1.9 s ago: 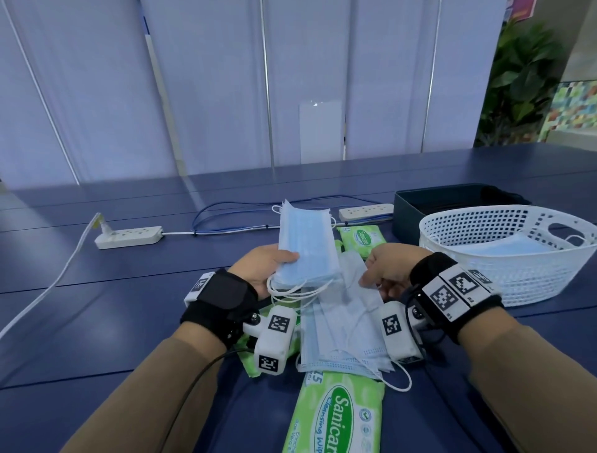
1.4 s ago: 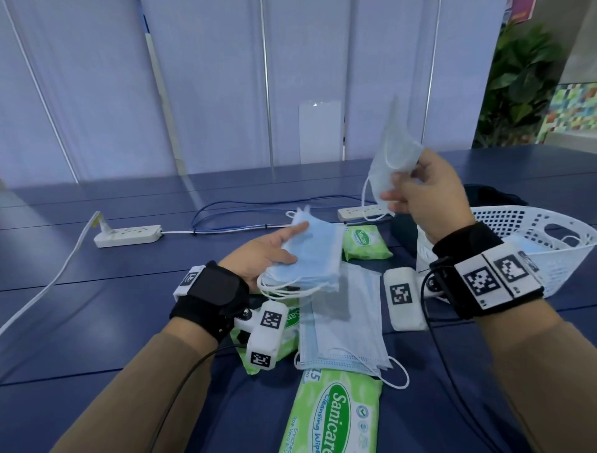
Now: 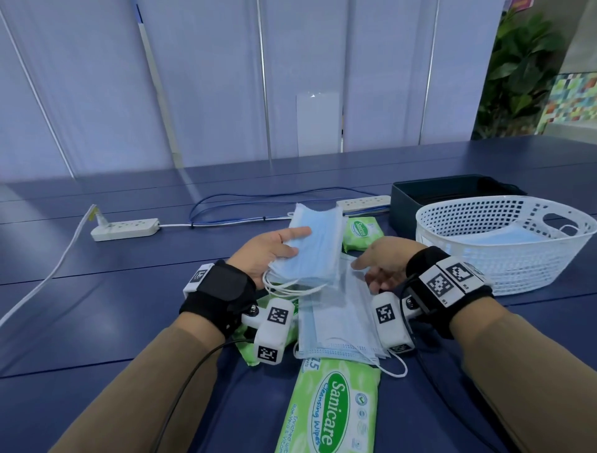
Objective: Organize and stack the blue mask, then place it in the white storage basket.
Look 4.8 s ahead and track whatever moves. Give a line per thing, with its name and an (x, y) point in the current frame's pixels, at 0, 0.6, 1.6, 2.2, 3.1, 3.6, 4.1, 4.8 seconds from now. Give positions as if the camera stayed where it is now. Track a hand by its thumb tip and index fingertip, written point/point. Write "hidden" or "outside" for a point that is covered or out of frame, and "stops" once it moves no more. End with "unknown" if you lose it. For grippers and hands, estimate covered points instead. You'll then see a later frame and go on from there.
stack of blue face masks: (310, 247) (310, 254) (305, 253) (309, 228) (325, 209) (324, 222) (315, 220) (294, 279)
single blue face mask: (340, 313) (355, 279) (363, 282) (322, 238) hidden hidden hidden hidden
single blue face mask: hidden hidden (341, 317) (341, 317) (341, 317) (341, 317) (341, 317) (350, 294)
left hand: (296, 254)/(311, 233) (292, 265)/(311, 243) (287, 261)/(305, 241) (323, 206)/(335, 222) (313, 216)/(294, 163) (306, 223)/(307, 189) (298, 225)/(309, 208) (279, 279)/(286, 274)
right hand: (351, 268)/(362, 275) (370, 249)/(376, 245) (368, 265)/(375, 267) (326, 217)/(339, 167) (343, 193)/(361, 172) (338, 222)/(335, 184) (344, 207)/(337, 200) (358, 272)/(363, 274)

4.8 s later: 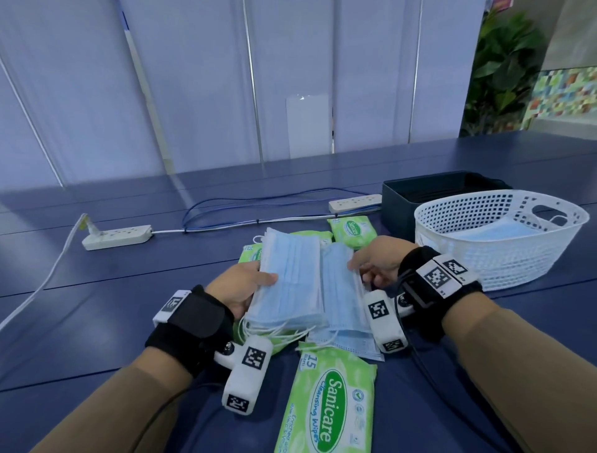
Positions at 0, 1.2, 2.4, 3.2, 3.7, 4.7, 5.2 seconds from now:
stack of blue face masks: (289, 280) (277, 293) (259, 248) (290, 200) (357, 230) (366, 252) (397, 189)
single blue face mask: (354, 346) (354, 346) (287, 233) hidden hidden hidden hidden
left hand: (274, 280)/(281, 275) (260, 250)/(280, 263) (252, 261)/(260, 238) (296, 211)/(291, 186) (356, 191)/(338, 189) (357, 167)/(354, 185) (359, 208)/(355, 212)
right hand: (352, 270)/(357, 272) (263, 269)/(245, 259) (287, 216)/(280, 216) (292, 179)/(308, 177) (368, 223)/(361, 190) (361, 211)/(364, 188) (426, 153)/(428, 159)

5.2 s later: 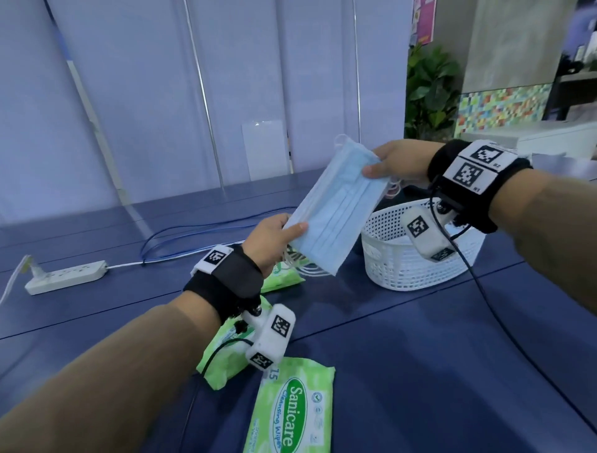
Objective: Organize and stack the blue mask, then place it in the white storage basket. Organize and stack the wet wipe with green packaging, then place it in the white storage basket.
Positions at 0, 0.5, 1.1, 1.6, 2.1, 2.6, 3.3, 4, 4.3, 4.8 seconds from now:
stack of blue face masks: (338, 205) (420, 208) (420, 234) (412, 232) stops
green wet wipe pack: (292, 413) (292, 413) (292, 413) (292, 413) (292, 413) (292, 413) (296, 443) (250, 256) (208, 263) (146, 282)
green wet wipe pack: (229, 347) (229, 347) (229, 347) (229, 347) (232, 343) (247, 330) (209, 299) (201, 283) (198, 307) (148, 313)
green wet wipe pack: (206, 283) (206, 283) (206, 283) (206, 283) (206, 283) (206, 283) hidden hidden hidden (218, 289)
left hand: (309, 224)/(306, 228) (385, 204)/(384, 195) (389, 237)/(383, 233) (368, 184)/(370, 191) (217, 281)/(224, 286) (212, 284)/(218, 290) (221, 295)/(229, 288) (200, 269)/(215, 262) (206, 259)/(217, 255) (156, 284)/(160, 281)
right hand: (360, 173)/(363, 177) (451, 186)/(452, 183) (448, 227)/(441, 220) (393, 177)/(397, 175) (260, 333)/(240, 306) (258, 328)/(264, 310) (292, 435)/(233, 403) (253, 249)/(260, 240) (213, 252)/(235, 258) (207, 286)/(223, 256)

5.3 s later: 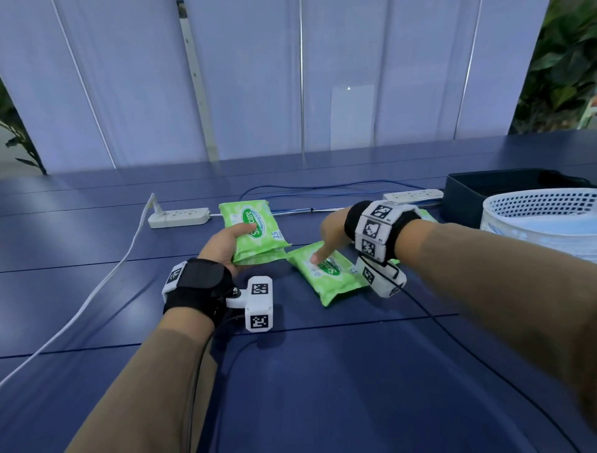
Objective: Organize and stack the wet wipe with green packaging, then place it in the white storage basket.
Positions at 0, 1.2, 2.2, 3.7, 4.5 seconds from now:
green wet wipe pack: (253, 227) (322, 265) (305, 261) (318, 273) (319, 273)
green wet wipe pack: (261, 257) (325, 274) (310, 270) (322, 278) (320, 281)
green wet wipe pack: (328, 272) (319, 228) (300, 231) (317, 263) (317, 266)
green wet wipe pack: (408, 246) (408, 246) (388, 241) (317, 214) (301, 231)
green wet wipe pack: (426, 216) (426, 216) hidden (401, 221) (371, 220)
left hand: (258, 229)/(264, 229) (302, 208)/(321, 225) (295, 219)/(305, 228) (302, 225)/(316, 225) (304, 223)/(321, 231)
right hand: (310, 261)/(344, 256) (321, 224)/(341, 222) (381, 224)/(366, 215) (401, 227)/(412, 222) (366, 197)/(351, 205)

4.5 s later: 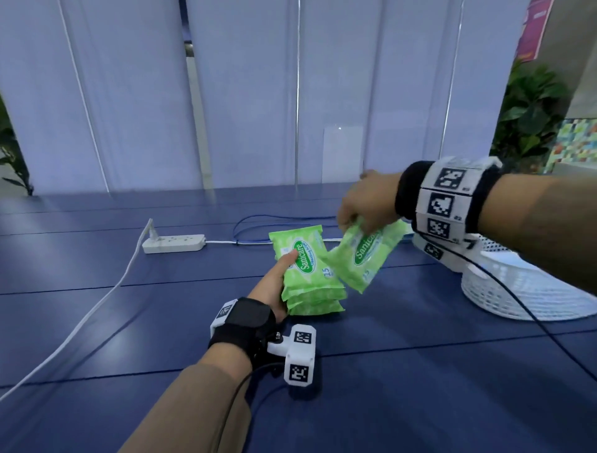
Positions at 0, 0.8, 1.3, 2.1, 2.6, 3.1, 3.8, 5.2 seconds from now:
green wet wipe pack: (314, 303) hidden hidden (416, 238) hidden hidden (538, 227) (523, 248)
green wet wipe pack: (316, 310) hidden hidden (413, 227) hidden hidden (525, 232) (502, 247)
green wet wipe pack: (313, 295) hidden hidden (421, 248) hidden hidden (554, 218) (538, 250)
green wet wipe pack: (306, 261) (316, 301) (355, 285) (423, 257) hidden hidden (568, 210) (554, 250)
green wet wipe pack: (366, 252) (324, 259) (395, 273) (418, 294) (409, 288) (420, 248) (565, 206) (544, 252)
left hand: (302, 253)/(317, 261) (302, 242)/(325, 252) (397, 292)/(373, 243) (425, 301)/(385, 226) (415, 306)/(377, 250) (442, 223)/(389, 225) (548, 195)/(502, 205) (546, 268)/(530, 250)
right hand: (362, 230)/(348, 237) (308, 242)/(310, 249) (390, 275)/(420, 217) (429, 291)/(427, 224) (427, 303)/(403, 273) (418, 226)/(411, 230) (555, 188)/(528, 212) (540, 239)/(542, 242)

